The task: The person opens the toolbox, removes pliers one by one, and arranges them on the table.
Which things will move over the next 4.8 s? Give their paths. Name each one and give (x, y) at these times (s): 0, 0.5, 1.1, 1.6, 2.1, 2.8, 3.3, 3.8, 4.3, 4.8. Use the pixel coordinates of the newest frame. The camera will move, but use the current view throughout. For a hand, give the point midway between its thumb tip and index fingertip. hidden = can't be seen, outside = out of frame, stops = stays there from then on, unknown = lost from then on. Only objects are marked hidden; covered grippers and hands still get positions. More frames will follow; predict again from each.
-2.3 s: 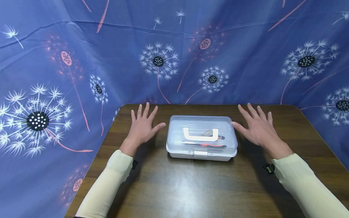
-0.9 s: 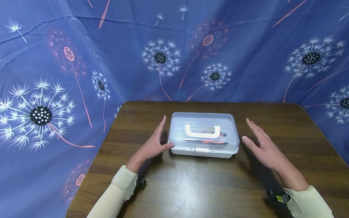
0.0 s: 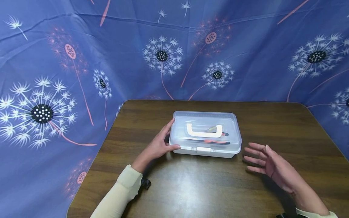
right hand: (261, 146) (235, 157) (218, 155) (209, 154) (208, 154) (207, 156) (207, 159) (208, 157) (209, 157) (229, 162)

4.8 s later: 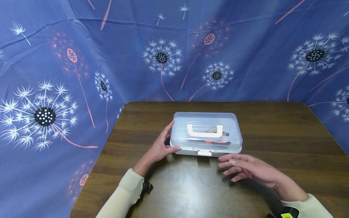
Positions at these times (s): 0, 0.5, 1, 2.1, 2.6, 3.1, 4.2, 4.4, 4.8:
left hand: (180, 135) (180, 135) (180, 136) (179, 135) (177, 127) (178, 117) (177, 109) (177, 112) (180, 113)
right hand: (230, 162) (253, 134) (245, 140) (243, 138) (247, 132) (249, 120) (242, 112) (240, 112) (239, 115)

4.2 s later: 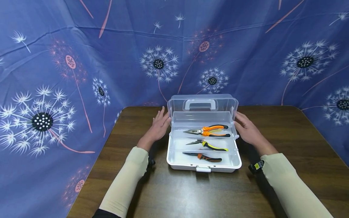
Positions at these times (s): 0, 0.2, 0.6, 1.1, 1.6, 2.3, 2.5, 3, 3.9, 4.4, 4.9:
left hand: (174, 113) (174, 116) (176, 118) (176, 122) (176, 123) (168, 123) (170, 130) (174, 141) stops
right hand: (237, 116) (235, 116) (234, 119) (233, 123) (234, 124) (243, 107) (242, 103) (230, 99) (211, 106) (208, 111) (208, 113)

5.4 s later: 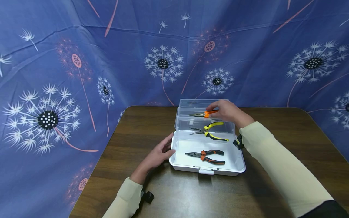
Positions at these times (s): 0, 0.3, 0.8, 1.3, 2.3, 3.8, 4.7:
orange-handled pliers: (208, 114) (208, 114) (208, 114) (210, 105) (241, 104) hidden (278, 144)
right hand: (211, 114) (211, 115) (212, 115) (213, 106) (246, 104) unknown

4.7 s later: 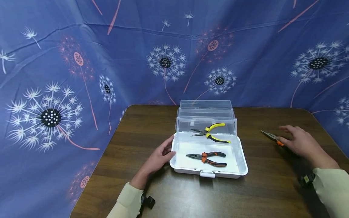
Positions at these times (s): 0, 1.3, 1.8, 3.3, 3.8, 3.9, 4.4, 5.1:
right hand: (285, 134) (233, 123) (220, 130) (213, 135) stops

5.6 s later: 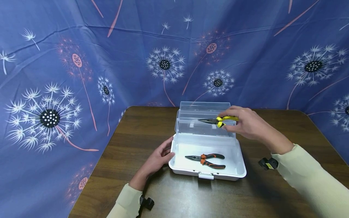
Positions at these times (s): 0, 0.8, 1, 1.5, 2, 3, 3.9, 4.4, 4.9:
yellow-handled pliers: (221, 122) (263, 123) (269, 129) (272, 144) (275, 158) (276, 161) (278, 169) (278, 169) hidden
right hand: (225, 124) (267, 125) (273, 130) (277, 147) (281, 160) (281, 164) (265, 143) (246, 142) (224, 146)

